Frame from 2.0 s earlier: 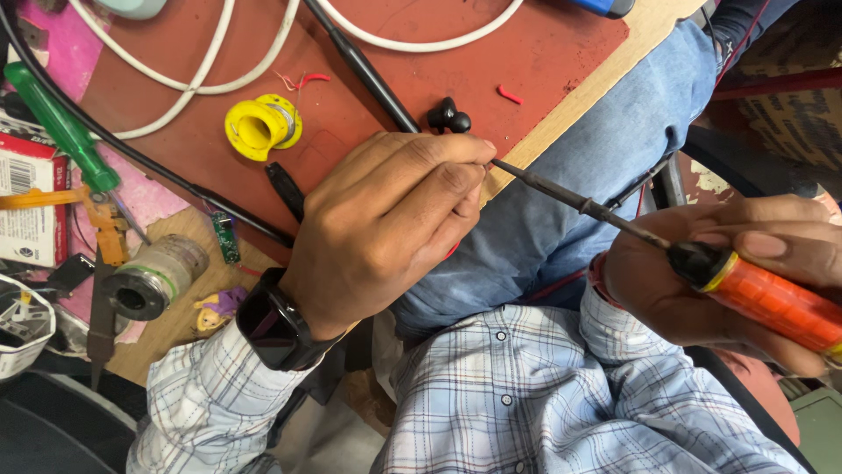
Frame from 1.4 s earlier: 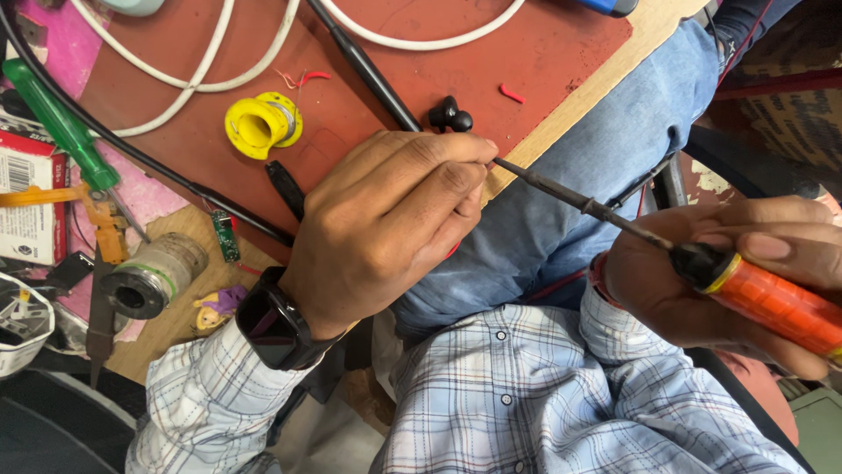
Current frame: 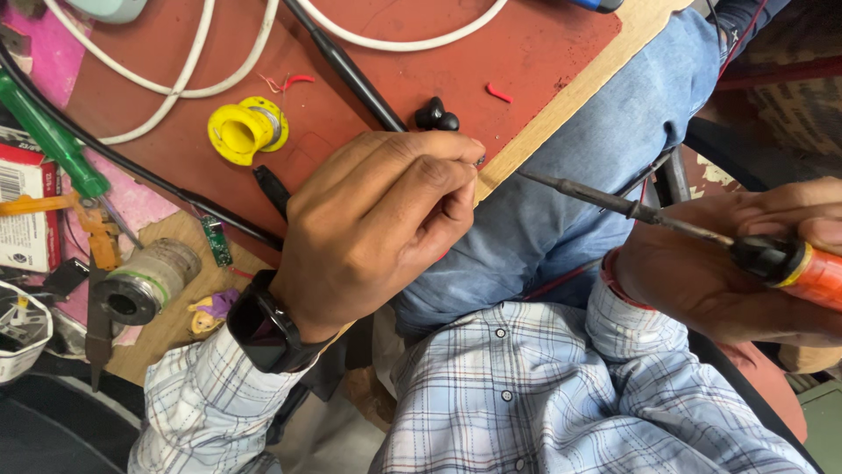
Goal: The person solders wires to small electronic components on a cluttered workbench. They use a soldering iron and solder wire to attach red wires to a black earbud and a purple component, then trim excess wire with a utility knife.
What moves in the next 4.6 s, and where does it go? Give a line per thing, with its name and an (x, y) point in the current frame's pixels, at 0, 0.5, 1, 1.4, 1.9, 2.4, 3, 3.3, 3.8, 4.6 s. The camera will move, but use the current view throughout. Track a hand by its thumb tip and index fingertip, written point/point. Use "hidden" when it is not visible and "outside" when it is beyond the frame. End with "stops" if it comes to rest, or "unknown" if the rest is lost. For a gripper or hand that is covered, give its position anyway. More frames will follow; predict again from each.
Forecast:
orange and yellow soldering iron: (784, 261) (786, 265) (787, 265) (838, 235) (647, 196) (645, 182) (630, 161) (639, 185) (656, 261) (686, 300)
purple earbud driver on red wire: (479, 161) (489, 153) (496, 152) (496, 151) (493, 150) (491, 151) (482, 148) (487, 149) (482, 148) (490, 141)
left hand: (462, 173)/(455, 177) (468, 173)/(474, 156) (478, 169)/(480, 153) (477, 173)/(482, 147) (475, 166)/(479, 144) (480, 166)/(481, 148) (465, 168)/(469, 143) (470, 168)/(474, 145) (470, 160)/(472, 146) (481, 159)/(476, 141)
right hand: (834, 327)/(775, 271) (839, 316)/(789, 264) (832, 313)/(790, 263) outside/(821, 231) (555, 229)/(585, 215) (541, 205)/(570, 214) (539, 209)/(558, 205) (522, 230)/(567, 223) (634, 310)/(664, 264) (709, 360)/(713, 303)

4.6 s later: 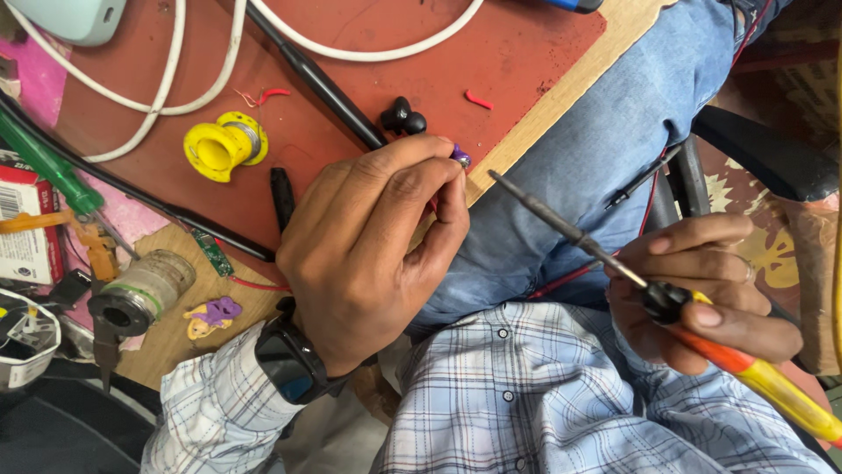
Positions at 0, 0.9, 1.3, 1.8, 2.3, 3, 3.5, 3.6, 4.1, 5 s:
orange and yellow soldering iron: (678, 313) (652, 298) (651, 299) (651, 311) (660, 325) (649, 309) (658, 307) (659, 308) (698, 324) (734, 304)
right hand: (700, 377)/(706, 317) (675, 356)/(680, 300) (676, 356)/(678, 301) (660, 347)/(685, 306) (683, 395)/(696, 324) (673, 371)/(679, 306) (675, 362)/(684, 285) (675, 370)/(689, 285) (721, 388)/(716, 287) (761, 370)/(743, 271)

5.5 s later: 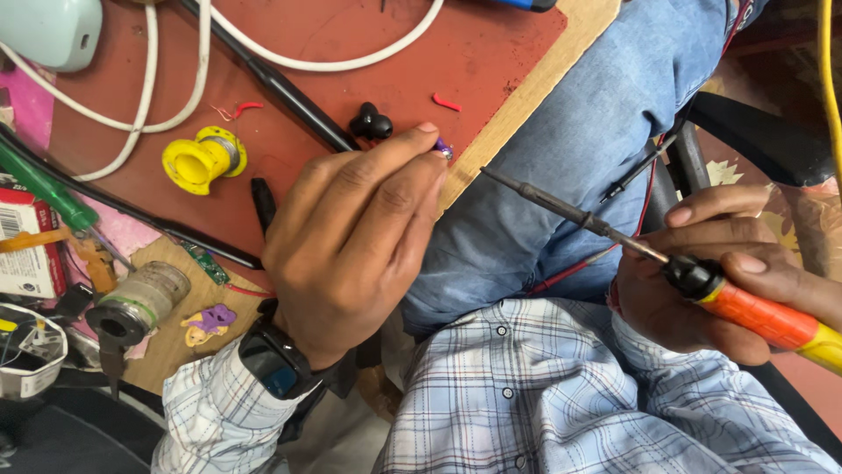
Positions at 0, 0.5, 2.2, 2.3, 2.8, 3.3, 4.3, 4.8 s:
orange and yellow soldering iron: (710, 287) (728, 291) hidden hidden hidden hidden hidden hidden
purple earbud driver on red wire: (442, 150) (446, 147) (155, 446) (160, 443) (202, 373) (240, 343) (371, 384) (684, 346)
black earbud: (371, 122) (371, 122) (371, 122) (371, 122) (371, 122) (371, 122) (371, 122) (368, 220)
left hand: (432, 167)/(431, 148) (437, 161)/(429, 143) (174, 448)/(116, 442) (179, 448)/(124, 439) (136, 473)/(60, 460) (196, 428)/(141, 443) (155, 463)/(146, 451) (310, 271)/(255, 217)
right hand: (747, 367)/(729, 261) (766, 377)/(754, 268) unknown

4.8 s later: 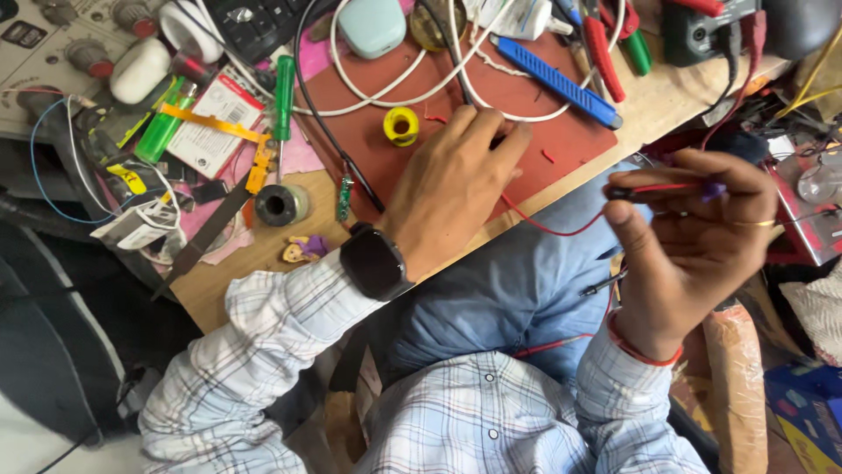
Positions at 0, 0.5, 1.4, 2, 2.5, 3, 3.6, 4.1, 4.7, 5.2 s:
purple earbud driver on red wire: (712, 191) (598, 234) (509, 228) (554, 249) hidden hidden hidden hidden hidden hidden
black earbud: (489, 194) (472, 250) (466, 291) hidden hidden hidden hidden hidden hidden hidden
left hand: (510, 175)/(518, 129) (476, 249)/(474, 228) (450, 286)/(424, 272) (438, 301)/(438, 284) (441, 289)/(455, 276) (427, 287)/(439, 276) (372, 248)/(360, 226) (376, 242)/(361, 223) (374, 237)/(353, 223) (374, 253)/(357, 230)
right hand: (608, 197)/(689, 172) (522, 258)/(575, 214) (489, 282)/(514, 208) (537, 269)/(550, 242) (433, 201)/(436, 198) (355, 212)/(363, 220) (377, 212)/(370, 224) (362, 203)/(362, 217) (367, 210)/(361, 221) (376, 209)/(371, 215)

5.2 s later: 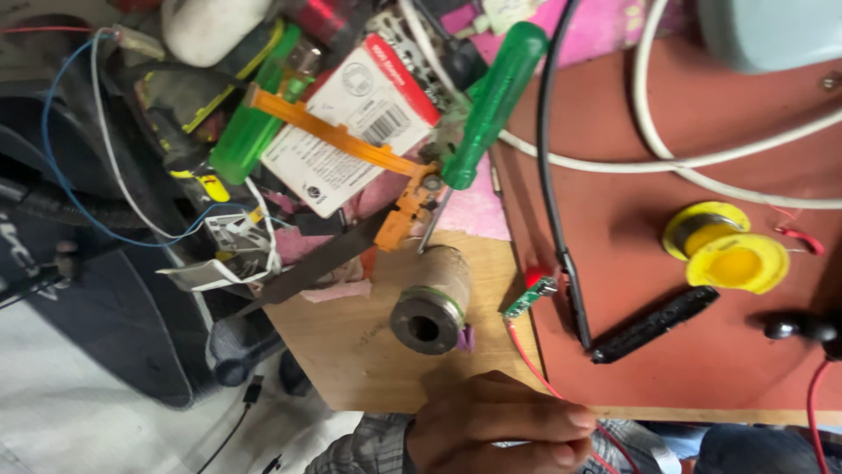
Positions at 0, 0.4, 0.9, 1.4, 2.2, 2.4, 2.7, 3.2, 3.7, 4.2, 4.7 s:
left hand: (564, 463)/(558, 449) (580, 438)/(552, 444) (599, 444)/(609, 451) (742, 462)/outside outside outside outside outside outside outside outside
right hand: (609, 431)/(586, 414) outside outside outside outside outside outside outside outside outside outside

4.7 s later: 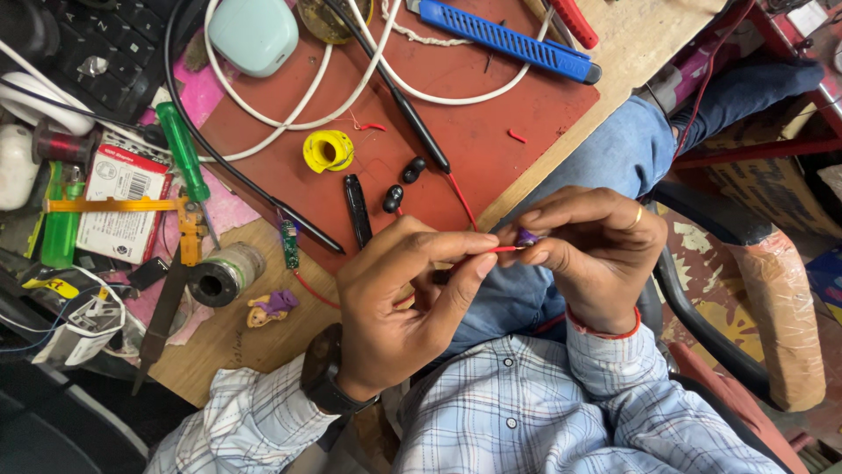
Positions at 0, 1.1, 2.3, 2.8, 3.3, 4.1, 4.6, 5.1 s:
orange and yellow soldering iron: hidden hidden hidden (717, 221) (675, 216) (674, 218) (673, 219) (684, 219)
purple earbud driver on red wire: (526, 238) hidden (519, 174) stops
left hand: (484, 256)/(484, 237) (500, 186)/(510, 163) (504, 191)/(504, 184) (499, 185)/(500, 183) (499, 184)/(500, 182) (498, 184)/(500, 182) (504, 183)/(503, 178) (502, 185)/(505, 175)
right hand: (527, 248)/(535, 221) (573, 147)/(596, 134) unknown

